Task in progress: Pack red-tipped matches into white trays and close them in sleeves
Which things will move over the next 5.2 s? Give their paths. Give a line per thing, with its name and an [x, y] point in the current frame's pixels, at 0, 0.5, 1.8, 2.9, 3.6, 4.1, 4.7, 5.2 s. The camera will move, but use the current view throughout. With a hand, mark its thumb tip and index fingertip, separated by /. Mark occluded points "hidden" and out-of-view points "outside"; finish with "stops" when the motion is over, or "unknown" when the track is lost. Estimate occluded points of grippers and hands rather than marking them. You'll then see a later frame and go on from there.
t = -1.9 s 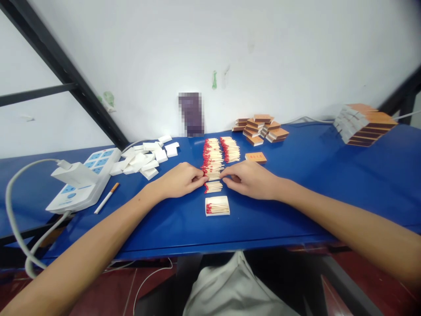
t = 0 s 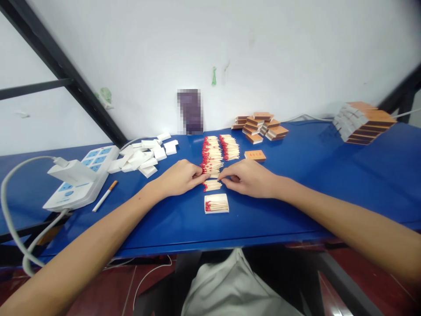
left hand: [209, 176]/[191, 183] [205, 178]/[189, 183] [205, 182]/[188, 185] [205, 180]/[188, 183] [209, 186]/[211, 186] [212, 188]/[211, 191] stops
right hand: [225, 181]/[220, 185] [225, 182]/[220, 185] [225, 182]/[221, 186] [221, 188]/[219, 185] [220, 191]/[217, 188] [220, 189]/[219, 189] [220, 185]/[220, 186] [220, 184]/[220, 185]

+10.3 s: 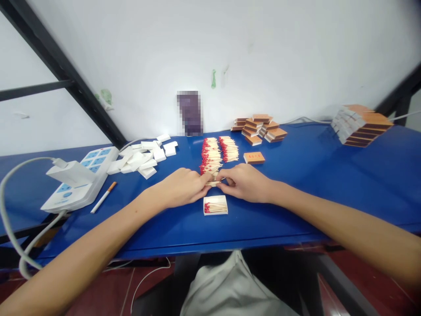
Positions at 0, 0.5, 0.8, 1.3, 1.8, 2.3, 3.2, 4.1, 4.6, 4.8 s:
bundle of red-tipped matches: [214, 183] [213, 185] [215, 195] [215, 199] hidden hidden hidden hidden hidden hidden
left hand: [211, 186]/[205, 182] [209, 190]/[204, 188] [213, 200]/[204, 200] [210, 195]/[207, 193] [209, 188]/[209, 184] [207, 184]/[204, 185] [209, 191]/[206, 196] [211, 195]/[208, 198] [215, 211]/[212, 194] [217, 213]/[211, 197]
right hand: [219, 185]/[222, 187] [221, 187]/[223, 189] [222, 200]/[227, 200] [224, 199]/[226, 199] [224, 188]/[226, 189] [222, 183]/[227, 188] [227, 213]/[226, 198] [226, 215]/[231, 197] [227, 197]/[232, 197] [227, 196]/[233, 198]

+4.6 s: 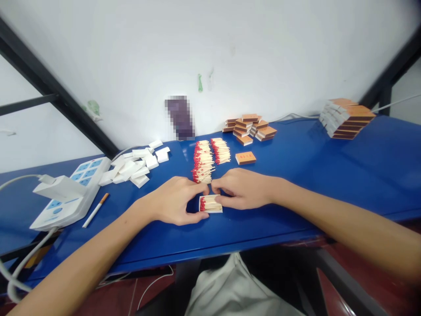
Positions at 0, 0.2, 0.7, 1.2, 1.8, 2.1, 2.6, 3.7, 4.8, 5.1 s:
left hand: [208, 216]/[205, 199] [210, 217]/[204, 202] [210, 217]/[205, 203] [215, 220]/[208, 203] [215, 219]/[207, 204] [215, 220]/[207, 204] [215, 220]/[207, 204] [216, 219]/[206, 204] [195, 187]/[199, 186] [192, 189]/[202, 190]
right hand: [219, 200]/[224, 200] [219, 199]/[225, 201] [218, 202]/[230, 199] [216, 206]/[230, 200] [217, 203]/[231, 201] [218, 200]/[230, 202] [218, 199]/[234, 200] [219, 199]/[231, 200] [222, 188]/[225, 190] [215, 191]/[217, 193]

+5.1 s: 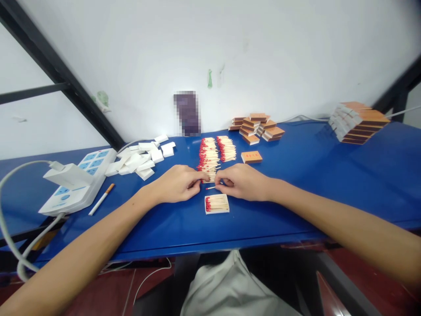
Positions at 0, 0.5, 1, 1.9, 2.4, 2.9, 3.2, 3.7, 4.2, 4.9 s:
left hand: [197, 184]/[207, 186] [198, 184]/[207, 185] [197, 184]/[209, 185] [203, 189]/[211, 189] [206, 189]/[203, 191] [197, 186]/[203, 187] [200, 187]/[205, 188] [198, 192]/[206, 190] [203, 195]/[204, 191] [195, 188]/[202, 184]
right hand: [220, 188]/[222, 190] [221, 183]/[225, 186] [226, 185]/[229, 188] [225, 191]/[225, 192] [224, 189]/[226, 190] [228, 186]/[225, 187] [223, 185]/[225, 187] [220, 188]/[219, 185] [219, 190]/[221, 190] [220, 187]/[214, 186]

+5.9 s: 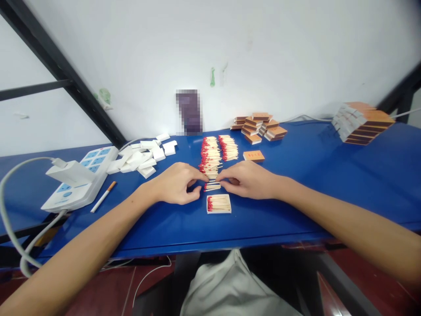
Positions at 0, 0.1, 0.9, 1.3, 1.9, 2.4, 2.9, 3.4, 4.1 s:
left hand: [197, 189]/[206, 189] [197, 190]/[205, 190] [205, 189]/[208, 188] [208, 186]/[207, 187] [211, 187]/[207, 187] stops

